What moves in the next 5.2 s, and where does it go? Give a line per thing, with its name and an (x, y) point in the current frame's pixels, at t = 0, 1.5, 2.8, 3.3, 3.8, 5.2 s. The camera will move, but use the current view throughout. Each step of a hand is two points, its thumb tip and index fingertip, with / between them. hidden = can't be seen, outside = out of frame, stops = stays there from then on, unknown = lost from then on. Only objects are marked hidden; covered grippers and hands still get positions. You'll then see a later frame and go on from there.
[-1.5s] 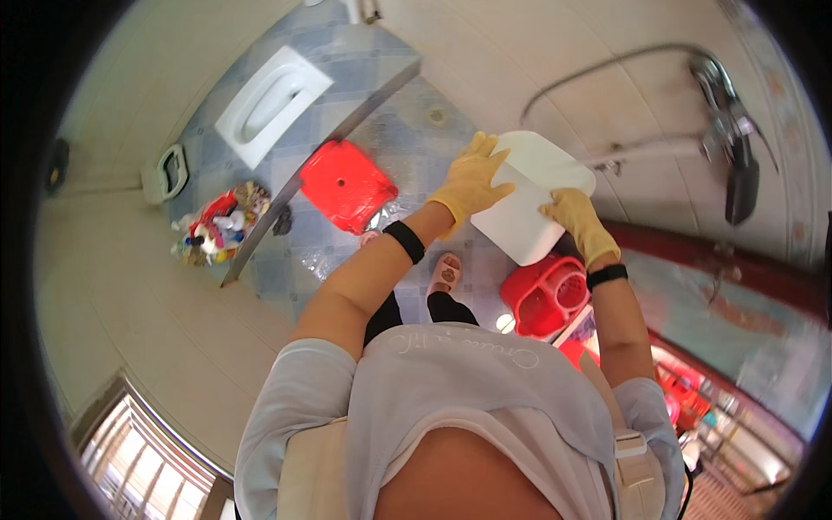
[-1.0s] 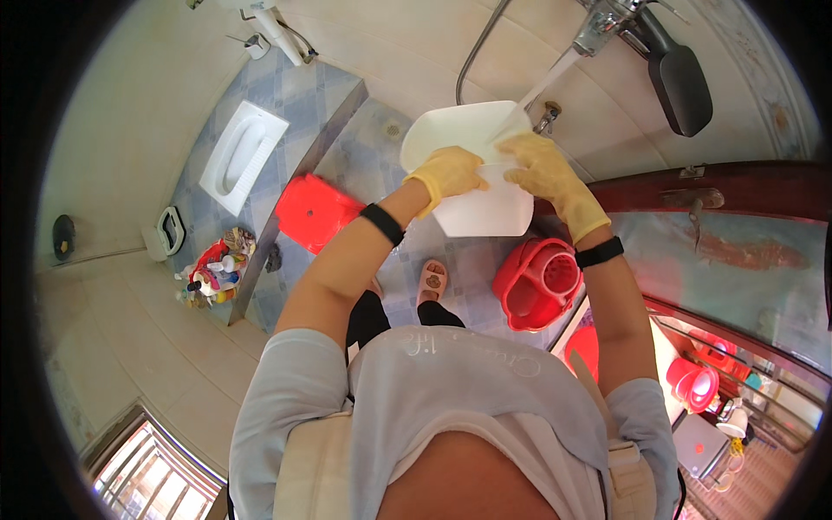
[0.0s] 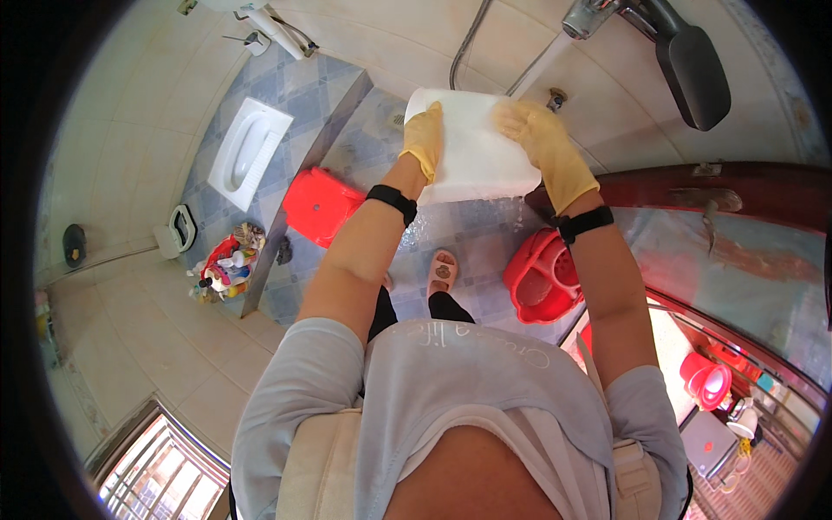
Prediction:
white plastic trash bin: (471, 146) (456, 147) (458, 154) (480, 149) (471, 152) (413, 185)
left hand: (437, 116)/(434, 112) (461, 175)/(471, 171) (485, 175)/(476, 171) (504, 139)/(493, 125) (479, 188)/(481, 185) (405, 228)/(408, 223)
right hand: (515, 102)/(503, 103) (504, 178)/(507, 173) (484, 132)/(493, 134) (538, 59)/(540, 35) (665, 16)/outside (446, 224)/(454, 217)

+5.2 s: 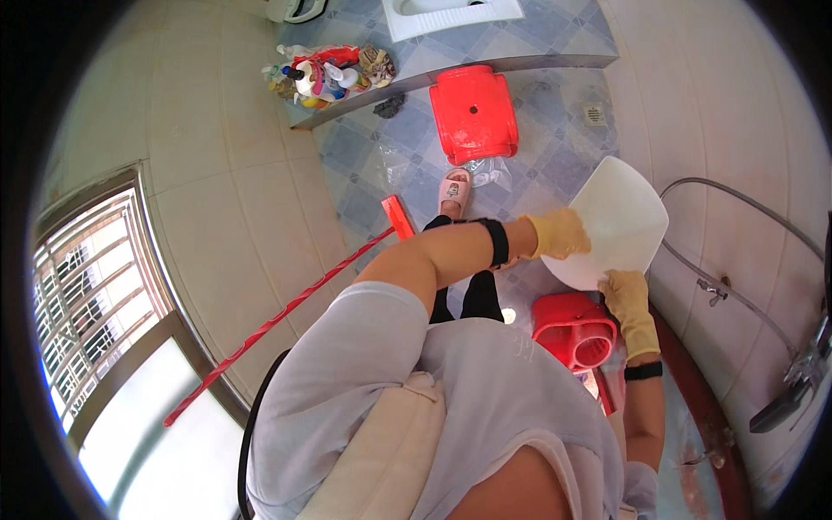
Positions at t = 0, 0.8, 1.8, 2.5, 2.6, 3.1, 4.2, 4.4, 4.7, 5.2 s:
white plastic trash bin: (607, 226) (574, 261) (605, 221) (633, 263) (623, 264) (614, 299) (567, 508) outside outside (551, 473)
left hand: (568, 247)/(573, 245) (392, 210)/(388, 191) (407, 195)/(398, 180) (446, 146)/(442, 142) (471, 140)/(465, 136) (497, 144)/(491, 137) (604, 334)/(610, 331) (601, 356)/(611, 357) (607, 351)/(616, 348) (627, 289)/(633, 279)
right hand: (598, 280)/(606, 281) (588, 232)/(592, 227) (643, 226)/(644, 220) (617, 329)/(625, 323) (609, 330)/(612, 318) (590, 363)/(590, 345) (563, 510)/(562, 503) outside outside (542, 483)/(540, 477)

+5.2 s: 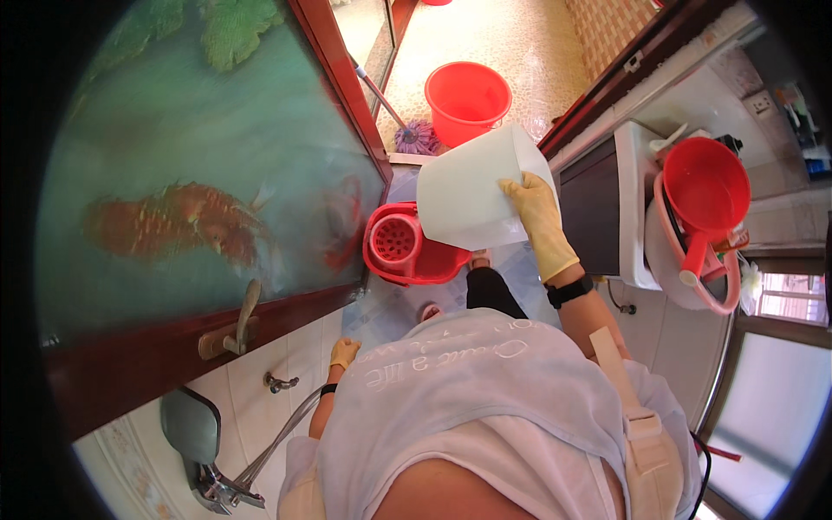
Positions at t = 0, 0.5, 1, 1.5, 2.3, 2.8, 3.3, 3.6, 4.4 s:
white plastic trash bin: (484, 190) (456, 107) (529, 70) (718, 519) outside (689, 513) hidden hidden hidden
left hand: (361, 340)/(355, 348) (382, 288)/(379, 291) (380, 248)/(370, 253) (440, 257)/(432, 256) (500, 282)/(496, 283) (523, 299)/(519, 299) (459, 328)/(449, 320) (421, 346)/(411, 349) (304, 457)/(300, 451)
right hand: (503, 180)/(502, 179) (460, 109)/(464, 110) (638, 162)/(629, 142) outside outside (686, 512)/(684, 514) (616, 492)/(618, 493) (612, 388)/(610, 386) (532, 282)/(532, 280)

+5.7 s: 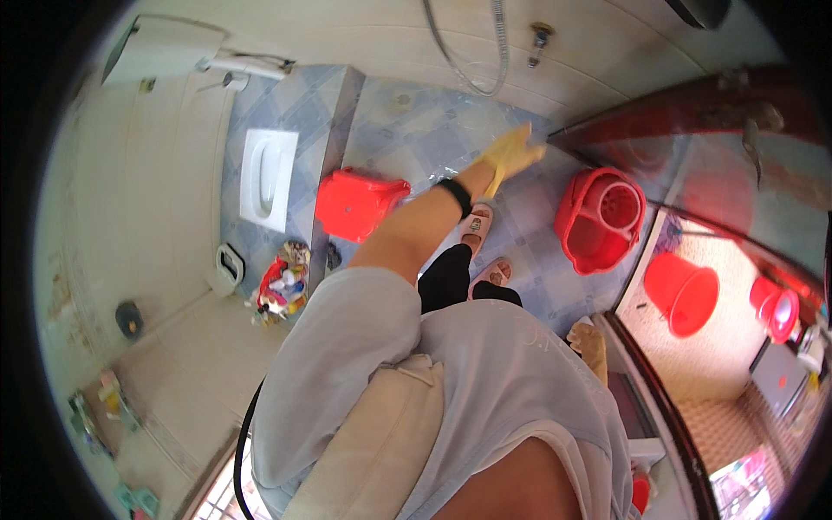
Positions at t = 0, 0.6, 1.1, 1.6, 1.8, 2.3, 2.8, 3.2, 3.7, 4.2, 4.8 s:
red plastic stool: (358, 205) (358, 205) (358, 205) (358, 205) (358, 205) (358, 205) (347, 205) (334, 280) (344, 306) (314, 328) (314, 328)
left hand: (540, 155)/(523, 133) (372, 315)/(372, 318) (375, 326)/(374, 326) (340, 302)/(344, 304) (338, 281)/(346, 284) (351, 236)/(362, 239) (339, 211)/(346, 215) (330, 300)/(339, 299) (359, 322)/(365, 325) (345, 307)/(351, 311) (324, 297)/(333, 302)
right hand: (579, 326)/(576, 324) (590, 275)/(589, 272) (566, 259)/(567, 256) (451, 244)/(459, 241) (438, 233)/(446, 232) (473, 215)/(484, 215) (475, 216)/(486, 215) (454, 207)/(464, 205) (411, 222)/(419, 219) (280, 248)/(285, 239) (256, 267)/(257, 258)

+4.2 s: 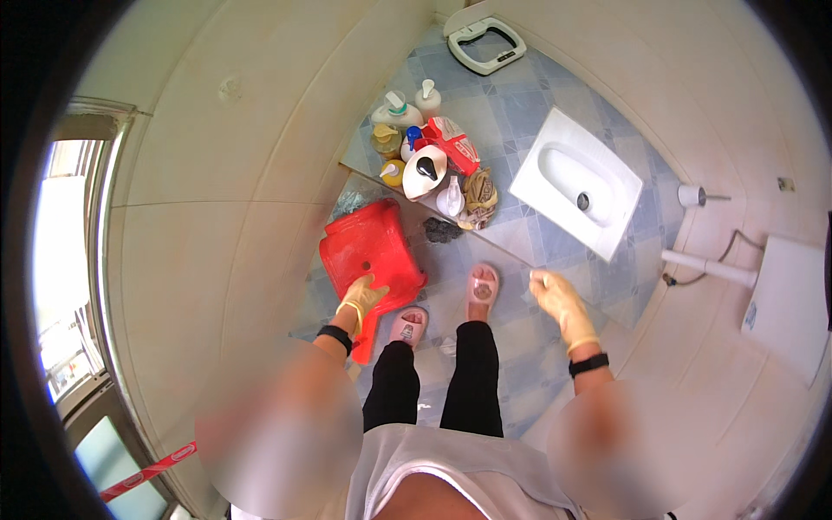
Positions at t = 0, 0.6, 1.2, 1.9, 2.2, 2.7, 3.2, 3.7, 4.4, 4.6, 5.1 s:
white trash bin lid with hinged frame: (485, 43) (485, 43) (485, 43) (485, 43) (485, 43) (468, 63) (539, 135) (537, 176) stops
white spray bottle with orange label: (450, 198) (450, 198) (462, 204) (584, 137) (615, 134) (611, 130) (619, 175) (617, 245) (586, 267) (580, 260) (577, 261)
left hand: (389, 288)/(374, 275) (410, 258)/(393, 254) (445, 278)/(429, 270) (521, 107)/(510, 90) (504, 83)/(485, 60) (491, 86)/(479, 74) (533, 170)/(527, 164) (520, 224)/(514, 210) (444, 299)/(435, 286) (432, 308)/(422, 298) (474, 313)/(461, 306)
right hand: (534, 284)/(535, 280) (508, 183)/(512, 176) (473, 209)/(481, 202) (602, 149)/(607, 149) (624, 141)/(628, 145) (618, 126)/(625, 119) (625, 156)/(635, 149) (609, 232)/(619, 204) (576, 239)/(583, 224) (570, 230)/(578, 218) (564, 230)/(567, 219)

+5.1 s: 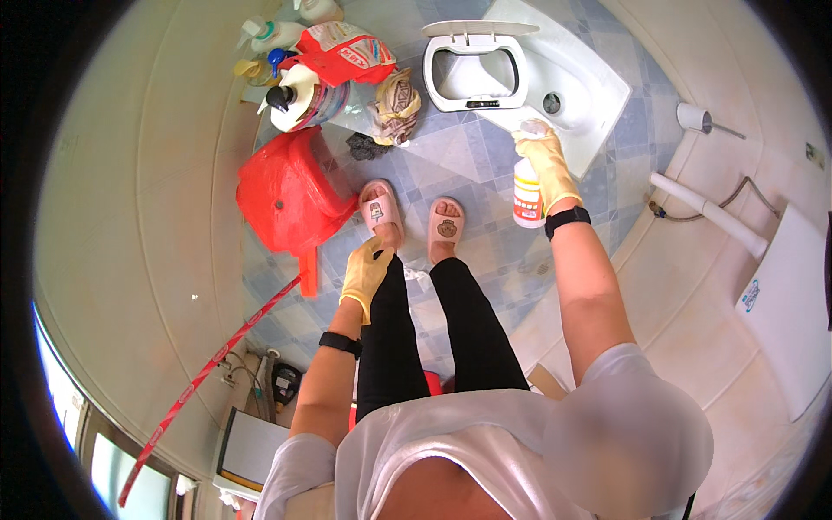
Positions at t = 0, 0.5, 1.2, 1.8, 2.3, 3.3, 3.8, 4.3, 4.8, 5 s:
white trash bin lid with hinged frame: (476, 69) (476, 69) (476, 69) (476, 69) (476, 69) (489, 77) (484, 90) (496, 99) (512, 126) (523, 136)
white spray bottle with orange label: (530, 179) (503, 168) (495, 122) (486, 111) (506, 108) (577, 125) (548, 151) (562, 160) (563, 200) (556, 207)
left hand: (389, 250)/(379, 240) (391, 264)/(379, 254) (373, 247)/(364, 237) (382, 237)/(374, 228) (397, 155)/(391, 146) (460, 70)/(463, 69) (462, 104)/(461, 100) (481, 120)/(478, 108) (493, 172)/(501, 165) (498, 179)/(507, 173)
right hand: (512, 139)/(518, 126) (484, 129)/(501, 110) (488, 75)/(498, 62) (470, 69)/(475, 52) (487, 71)/(488, 47) (571, 102)/(570, 67) (529, 112)/(535, 96) (549, 134)/(550, 104) (546, 175)/(546, 149) (543, 188)/(543, 161)

